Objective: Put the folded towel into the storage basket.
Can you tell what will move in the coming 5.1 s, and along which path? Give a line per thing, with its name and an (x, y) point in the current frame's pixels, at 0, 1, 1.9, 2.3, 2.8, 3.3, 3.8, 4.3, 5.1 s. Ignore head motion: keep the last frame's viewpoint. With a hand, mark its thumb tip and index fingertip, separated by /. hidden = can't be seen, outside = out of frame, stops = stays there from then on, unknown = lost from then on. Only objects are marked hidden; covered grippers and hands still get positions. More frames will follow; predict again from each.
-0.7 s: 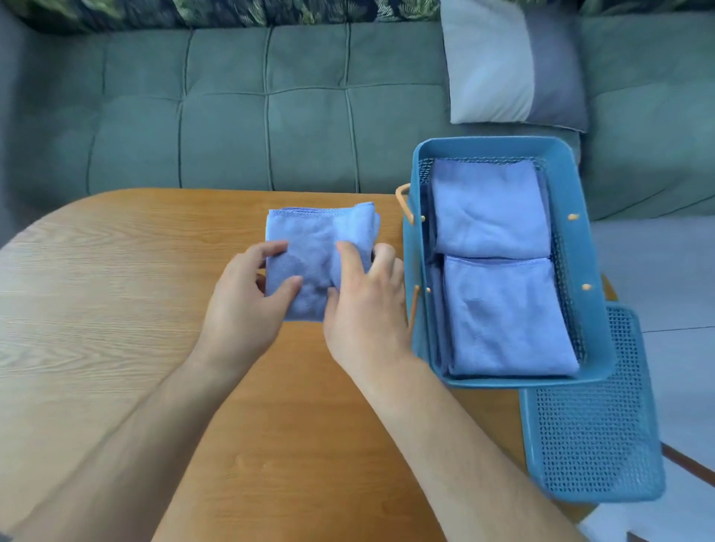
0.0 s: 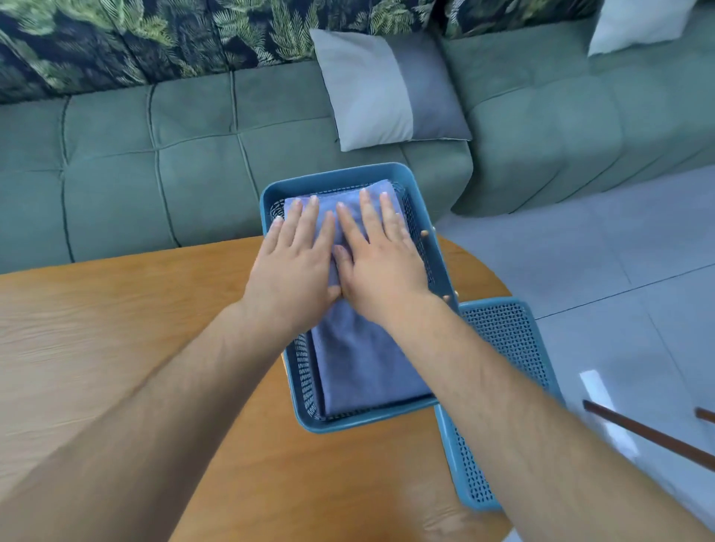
folded blue towel: (341, 238) (340, 232) (369, 244) (369, 244) (369, 244) hidden hidden hidden hidden
blue perforated basket lid: (505, 367) (505, 367) (497, 393) (510, 402) (617, 376) (423, 279) (366, 283) (364, 285) (366, 279)
left hand: (341, 282)/(324, 213) (347, 280)/(324, 212) (487, 437)/(462, 392) (497, 421)/(476, 376) (565, 379)/(528, 305) (364, 294)/(312, 238) (303, 299)/(272, 261) (275, 170)/(269, 182) (295, 264)/(266, 248)
right hand: (337, 244)/(346, 199) (343, 261)/(346, 225) (517, 422)/(548, 385) (521, 436)/(584, 402) (655, 429)/outside (484, 294)/(548, 234) (409, 290)/(458, 238) (402, 155)/(404, 168) (437, 256)/(443, 261)

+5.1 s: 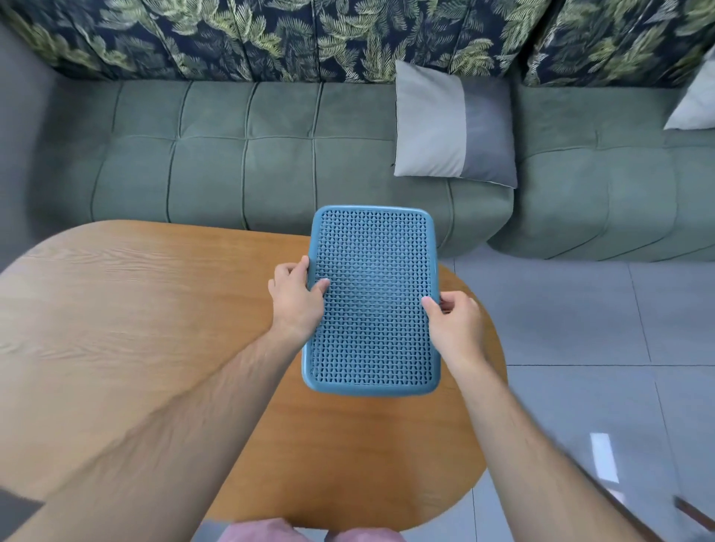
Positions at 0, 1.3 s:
blue perforated basket lid: (372, 298) (369, 313)
left hand: (322, 276)/(306, 258) (313, 367)/(293, 361)
right hand: (427, 296)/(432, 301) (422, 370)/(441, 361)

